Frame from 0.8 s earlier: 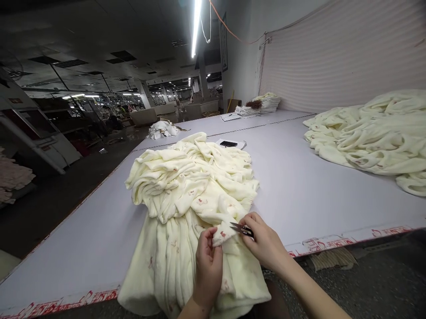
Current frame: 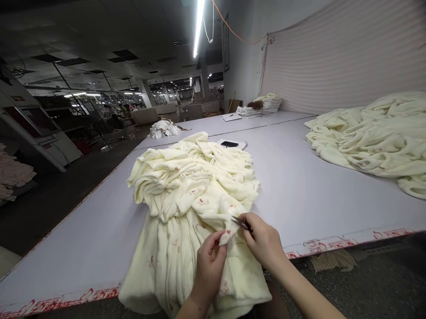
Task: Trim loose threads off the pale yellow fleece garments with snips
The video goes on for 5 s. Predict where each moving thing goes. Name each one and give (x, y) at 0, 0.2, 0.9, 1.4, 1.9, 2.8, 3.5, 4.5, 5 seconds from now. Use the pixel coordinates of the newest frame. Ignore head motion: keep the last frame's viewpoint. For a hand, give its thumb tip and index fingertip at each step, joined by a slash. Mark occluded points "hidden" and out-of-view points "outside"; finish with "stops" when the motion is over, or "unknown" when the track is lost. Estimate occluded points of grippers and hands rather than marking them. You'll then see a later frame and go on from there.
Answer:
black thread snips: (244, 224) (240, 223) (239, 227) (246, 233) (264, 263) (245, 277) (241, 275) (241, 250) (247, 259)
pale yellow fleece garment: (223, 219) (222, 219) (223, 220) (225, 224) (233, 227) hidden hidden hidden hidden
left hand: (225, 243)/(225, 231) (222, 235)/(230, 230) (217, 229)/(226, 225) (224, 229)/(232, 232) (222, 219)/(219, 222) (217, 288)/(224, 289) (213, 287)/(221, 289) (219, 267)/(218, 258) (215, 262)/(217, 253)
right hand: (247, 228)/(239, 224) (240, 227)/(236, 222) (238, 229)/(233, 228) (237, 233)/(236, 222) (251, 264)/(252, 274) (244, 283)/(240, 268) (241, 279)/(237, 273) (249, 256)/(242, 250) (239, 261)/(236, 259)

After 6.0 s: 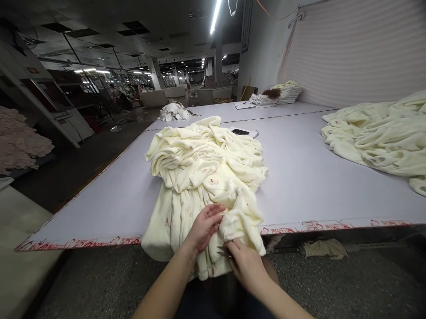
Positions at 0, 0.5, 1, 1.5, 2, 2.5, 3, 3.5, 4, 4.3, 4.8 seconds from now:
black thread snips: (226, 253) (244, 233) (236, 238) (243, 231) (239, 230) (238, 233) (231, 207) (232, 213) (225, 222) (220, 226) (220, 226)
pale yellow fleece garment: hidden (225, 229) (224, 231) (226, 232) (227, 226) (226, 224) (227, 197) (226, 191) stops
pale yellow fleece garment: hidden hidden hidden hidden hidden hidden (219, 239) (213, 220) stops
left hand: (221, 216)/(218, 208) (224, 246)/(225, 245) (218, 251)/(225, 253) (224, 244)/(224, 243) (221, 234)/(219, 221) (222, 233)/(221, 215) (207, 213)/(211, 200) (207, 191)/(209, 183) (215, 230)/(213, 223) (213, 235)/(209, 222) (205, 231)/(211, 220)
right hand: (234, 257)/(225, 253) (249, 238)/(240, 233) (247, 241)/(238, 231) (246, 233)/(239, 227) (239, 232)/(235, 228) (238, 234)/(234, 229) (229, 208)/(228, 203) (223, 212)/(224, 207) (225, 224)/(221, 219) (223, 227)/(218, 223) (221, 227)/(216, 224)

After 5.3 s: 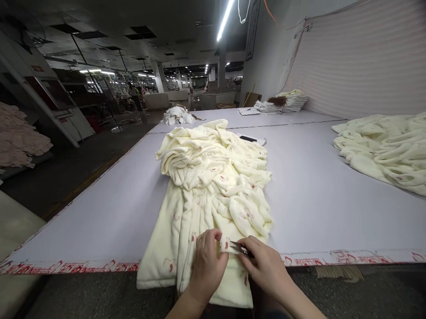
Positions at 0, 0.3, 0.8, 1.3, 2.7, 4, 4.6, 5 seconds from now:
black thread snips: (241, 249) (248, 217) (250, 231) (246, 228) (246, 254) (236, 251) (236, 252) (236, 247)
pale yellow fleece garment: (227, 239) (235, 230) (236, 236) (236, 235) (242, 231) hidden hidden hidden
pale yellow fleece garment: hidden hidden hidden hidden (216, 249) (218, 235) stops
left hand: (218, 252)/(223, 240) (230, 239)/(237, 231) (229, 240)/(236, 229) (233, 238)/(239, 227) (205, 260)/(210, 255) (213, 248)/(209, 233) (217, 246)/(214, 234) (219, 245)/(215, 234)
right hand: (245, 250)/(239, 244) (250, 220)/(246, 216) (245, 231)/(241, 228) (248, 232)/(243, 231) (239, 255)/(245, 254) (230, 250)/(227, 243) (233, 253)/(228, 243) (236, 249)/(229, 242)

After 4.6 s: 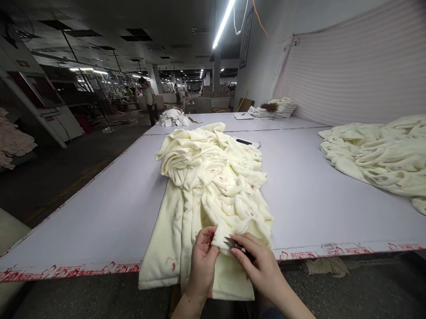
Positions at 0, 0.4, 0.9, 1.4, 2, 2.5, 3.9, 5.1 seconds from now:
black thread snips: (238, 247) (238, 242) (240, 231) (239, 242) (245, 242) (250, 246) (244, 242) (230, 268)
left hand: (220, 242)/(216, 231) (222, 241)/(218, 231) (221, 237)/(228, 239) (217, 234)/(230, 235) (217, 242)/(212, 244) (226, 241)/(219, 243) (224, 218)/(223, 217) (205, 276)/(206, 278)
right hand: (236, 248)/(230, 239) (239, 244)/(231, 239) (242, 234)/(238, 229) (237, 242)/(233, 234) (235, 244)/(231, 240) (245, 249)/(239, 238) (238, 242)/(236, 240) (229, 272)/(224, 265)

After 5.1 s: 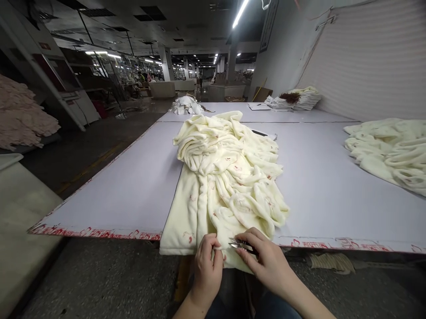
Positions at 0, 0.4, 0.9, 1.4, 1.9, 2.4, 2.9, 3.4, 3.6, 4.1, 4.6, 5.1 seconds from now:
black thread snips: (242, 245) (238, 238) (244, 229) (241, 242) (219, 257) (241, 237) (236, 238) (241, 236) (240, 232) (245, 238) (230, 245) (240, 248)
pale yellow fleece garment: (228, 237) (227, 237) (233, 241) (232, 238) (236, 226) hidden hidden hidden hidden hidden hidden hidden
pale yellow fleece garment: hidden hidden hidden hidden (211, 245) (222, 231) (222, 232) (225, 235) (226, 237) (233, 236) hidden hidden
left hand: (218, 249)/(220, 251) (221, 248)/(218, 248) (221, 234)/(227, 229) (216, 228)/(232, 230) (208, 217)/(213, 217) (214, 246)/(217, 236) (217, 248)/(216, 235) (215, 233)/(222, 226) (214, 232)/(222, 223) (212, 217)/(230, 218) (206, 240)/(205, 235) (218, 249)/(220, 242)
right hand: (241, 248)/(236, 242) (239, 241)/(233, 239) (242, 229)/(241, 227) (240, 241)/(236, 234) (221, 261)/(215, 255) (244, 241)/(236, 237) (236, 244)/(231, 236) (236, 237)/(234, 231) (237, 233)/(233, 233) (240, 240)/(236, 238) (227, 247)/(222, 247) (237, 253)/(233, 247)

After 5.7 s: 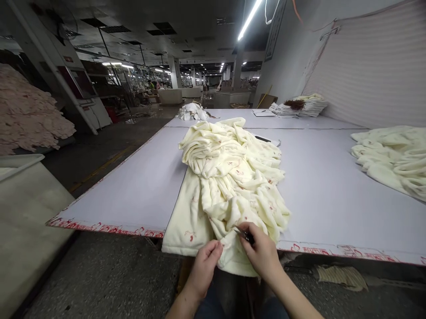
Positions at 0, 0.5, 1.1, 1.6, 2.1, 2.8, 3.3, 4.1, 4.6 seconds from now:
black thread snips: (246, 235) (238, 238) (242, 238) (237, 209) (214, 225) (217, 226) (216, 227) (219, 222) (225, 218)
pale yellow fleece garment: (230, 246) (226, 248) (236, 238) (231, 206) hidden hidden hidden hidden hidden
pale yellow fleece garment: (185, 216) (185, 216) (185, 216) (185, 216) (190, 221) (196, 211) (196, 210) (200, 211) (200, 214)
left hand: (221, 244)/(226, 240) (211, 231)/(223, 230) (213, 221)/(236, 223) (175, 233)/(173, 220) (201, 225)/(201, 217) (204, 226)/(204, 223) (207, 227)/(207, 224) (207, 228)/(208, 223) (201, 217)/(210, 216)
right hand: (241, 238)/(237, 233) (237, 239)/(233, 239) (238, 241)/(234, 240) (232, 210)/(231, 208) (207, 226)/(209, 223) (218, 226)/(214, 223) (217, 229)/(212, 221) (219, 226)/(216, 221) (224, 219)/(224, 219)

